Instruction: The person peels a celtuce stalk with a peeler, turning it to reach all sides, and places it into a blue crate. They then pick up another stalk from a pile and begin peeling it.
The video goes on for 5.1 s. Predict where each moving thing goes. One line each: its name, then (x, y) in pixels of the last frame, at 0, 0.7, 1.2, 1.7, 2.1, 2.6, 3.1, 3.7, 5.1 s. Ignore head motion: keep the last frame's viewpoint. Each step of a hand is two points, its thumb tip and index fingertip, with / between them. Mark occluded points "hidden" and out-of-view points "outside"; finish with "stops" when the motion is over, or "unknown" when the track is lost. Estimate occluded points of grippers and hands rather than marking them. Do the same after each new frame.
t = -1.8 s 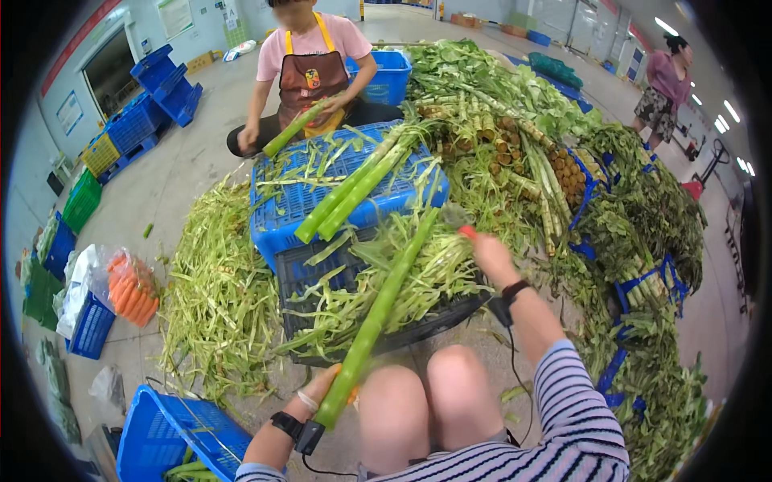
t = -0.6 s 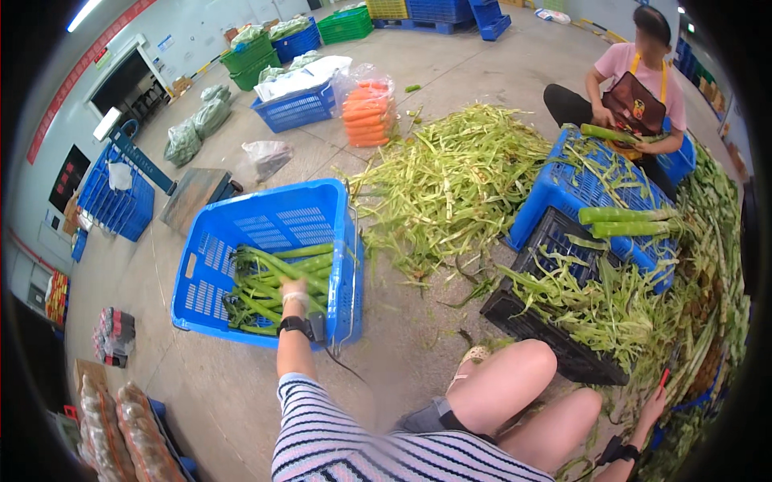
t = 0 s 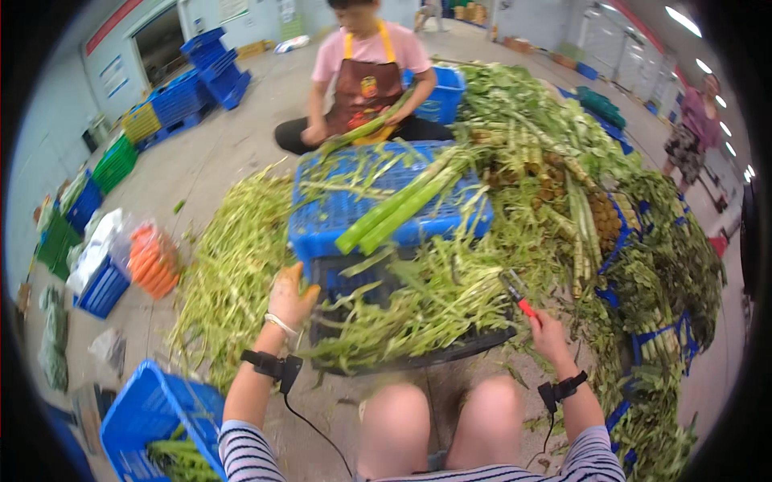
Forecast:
red-handled peeler: (521, 301) (523, 315) (485, 297) (485, 277) (492, 270) (521, 260) (508, 262) (484, 269) (517, 260)
celtuce stalk: (390, 204) (400, 216) (407, 325) (416, 330) (418, 330) (421, 330) (417, 331) (422, 325) (430, 320)
left hand: (314, 290)/(300, 265) (349, 290)/(347, 279) (322, 427)/(319, 407) (348, 410)/(339, 400) (354, 399)/(336, 385) (351, 395)/(333, 386) (357, 391)/(340, 378) (365, 389)/(349, 377) (369, 380)/(355, 364)
right hand: (533, 318)/(534, 314) (532, 333)/(535, 330) (497, 313)/(497, 310) (495, 293)/(489, 278) (502, 287)/(499, 281) (528, 281)/(529, 279) (515, 279)/(519, 273) (499, 284)/(499, 276) (527, 273)/(529, 273)

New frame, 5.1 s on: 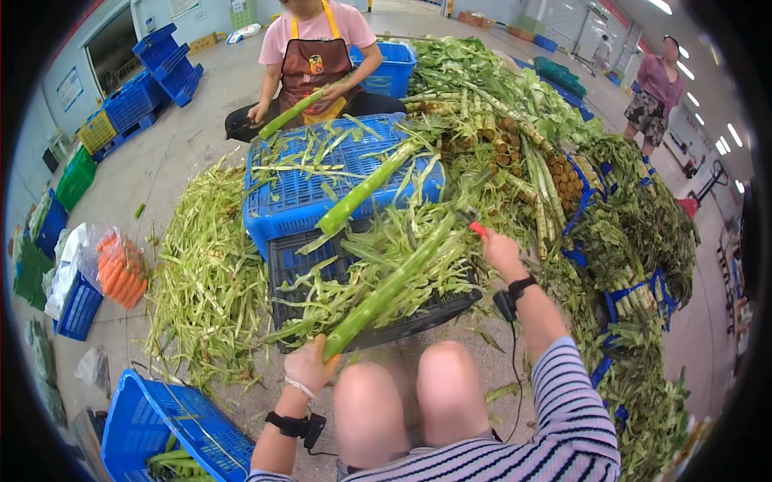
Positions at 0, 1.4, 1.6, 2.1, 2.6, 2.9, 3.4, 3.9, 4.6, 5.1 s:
red-handled peeler: (474, 224) (426, 252) (428, 252) (426, 253) (425, 258) (439, 252) (476, 226) (453, 236) (443, 244) (461, 234)
left hand: (338, 358)/(322, 343) (307, 340)/(302, 336) (291, 337)/(288, 331) (321, 344)/(317, 334) (262, 329)/(244, 319) (326, 352)/(313, 347) (341, 368)/(320, 356) (340, 359)/(320, 346) (333, 358)/(320, 341) (346, 359)/(336, 329)
right hand: (485, 236)/(487, 237) (435, 270)/(437, 265) (437, 271)/(439, 266) (436, 272)/(438, 266) (436, 276)/(438, 268) (448, 269)/(451, 262) (481, 232)/(484, 232) (463, 250)/(464, 241) (452, 256)/(454, 260) (469, 245)/(471, 242)

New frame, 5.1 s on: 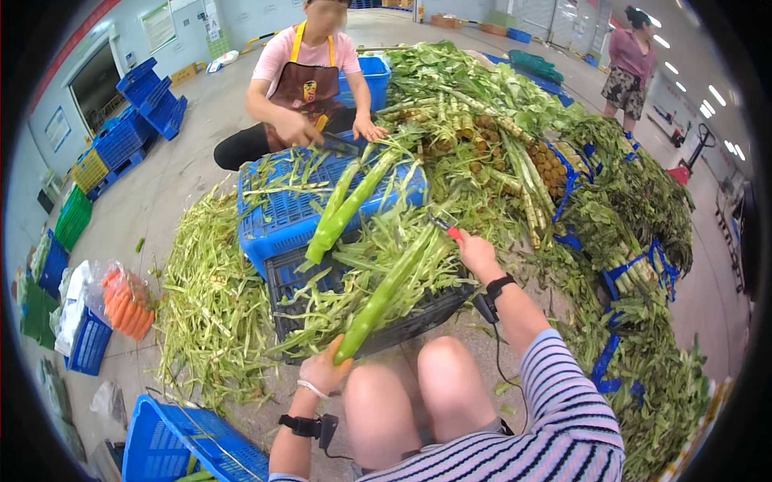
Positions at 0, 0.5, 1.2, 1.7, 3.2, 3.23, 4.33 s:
red-handled peeler: (450, 230) (421, 254) (469, 219) (411, 254) (383, 314) (389, 306) (470, 221)
left hand: (351, 362)/(339, 334) (350, 362)/(336, 339) (353, 360)/(339, 337) (349, 361)/(335, 343) (320, 387)/(321, 356) (320, 387)/(321, 357) (327, 394)/(317, 369)
right hand: (459, 240)/(462, 237) (439, 267)/(429, 256) (475, 231)/(476, 231) (427, 268)/(422, 259) (409, 316)/(398, 309) (419, 301)/(411, 295) (474, 236)/(478, 235)

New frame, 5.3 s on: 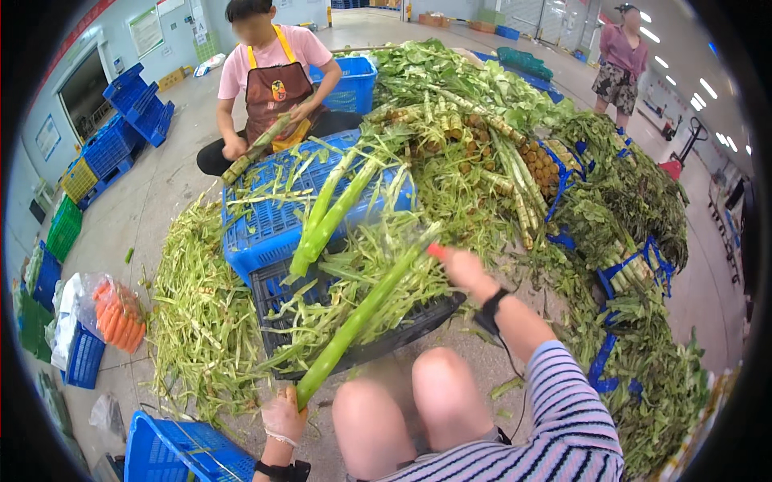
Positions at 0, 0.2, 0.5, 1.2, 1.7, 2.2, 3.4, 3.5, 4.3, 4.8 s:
red-handled peeler: (431, 248) (406, 275) (427, 244) (436, 229) (430, 236) (395, 274) (399, 262) (390, 276) (470, 227) (482, 235)
celtuce stalk: (364, 312) (362, 316) (356, 318) (359, 313) (359, 328) (345, 330) (348, 332) (347, 334) (339, 316) (158, 461)
left hand: (306, 408)/(292, 395) (304, 408)/(292, 395) (305, 402)/(294, 382) (300, 400)/(288, 387) (308, 400)/(308, 399) (297, 395)/(301, 398) (309, 405)/(315, 407) (310, 405)/(316, 407) (307, 418)/(294, 402) (218, 480)/(208, 477)
right hand: (447, 256)/(449, 255) (438, 269)/(440, 267) (441, 255)/(447, 254) (443, 241)/(449, 242) (438, 252)/(442, 248) (422, 278)/(423, 273) (415, 270)/(417, 265) (408, 283)/(408, 276) (479, 236)/(481, 236) (489, 244)/(491, 240)

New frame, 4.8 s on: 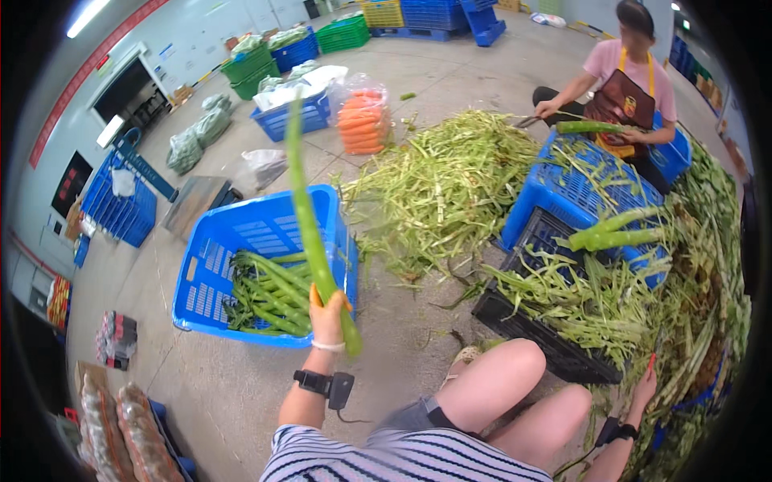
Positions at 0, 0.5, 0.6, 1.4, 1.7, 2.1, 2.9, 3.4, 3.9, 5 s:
red-handled peeler: (653, 359) (668, 382) (657, 372) (616, 354) (619, 355) (615, 332) (658, 328) (621, 313) (637, 318) (634, 326)
celtuce stalk: (309, 229) (296, 269) hidden hidden hidden hidden hidden hidden hidden hidden
celtuce stalk: (625, 239) (625, 239) (625, 239) (633, 236) (629, 275) (586, 320) (598, 320) (587, 316) stops
left hand: (340, 292)/(332, 281) (303, 293)/(297, 287) (286, 298)/(283, 292) (584, 257)/(585, 232) (560, 307)/(555, 287) (498, 343)/(500, 318) (502, 340)/(507, 317) (497, 338)/(505, 314) (511, 332)/(508, 311) (524, 332)/(517, 328)
right hand: (649, 370)/(651, 369) (659, 389)/(660, 389) (643, 378)/(644, 376) (613, 372)/(618, 370) (615, 373)/(618, 370) (617, 349)/(620, 345) (645, 341)/(647, 339) (620, 340)/(622, 332) (633, 335)/(634, 335) (630, 345)/(630, 344)

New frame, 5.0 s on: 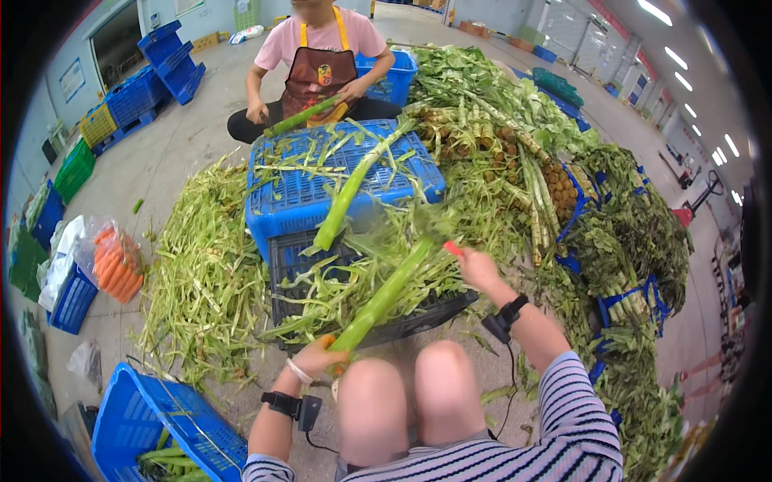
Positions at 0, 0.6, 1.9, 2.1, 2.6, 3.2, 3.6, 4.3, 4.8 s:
red-handled peeler: (449, 246) (389, 305) (395, 292) (483, 229) (483, 224) (473, 240) (483, 239) (489, 217) (564, 233)
celtuce stalk: (386, 294) (397, 282) (407, 274) (406, 281) (402, 285) (400, 286) (408, 285) (397, 276) (385, 275)
left hand: (348, 351)/(343, 348) (349, 352)/(333, 341) (341, 354)/(327, 340) (345, 355)/(330, 340) (345, 353)/(329, 341) (349, 352)/(330, 338) (353, 350)/(336, 338) (335, 348)/(320, 335) (333, 345)/(321, 331)
right hand: (459, 262)/(460, 261) (429, 283)/(416, 273) (426, 295)/(411, 283) (475, 252)/(473, 250) (487, 241)/(489, 243) (476, 260)/(477, 256) (481, 262)/(479, 255) (506, 227)/(501, 231) (564, 239)/(553, 239)

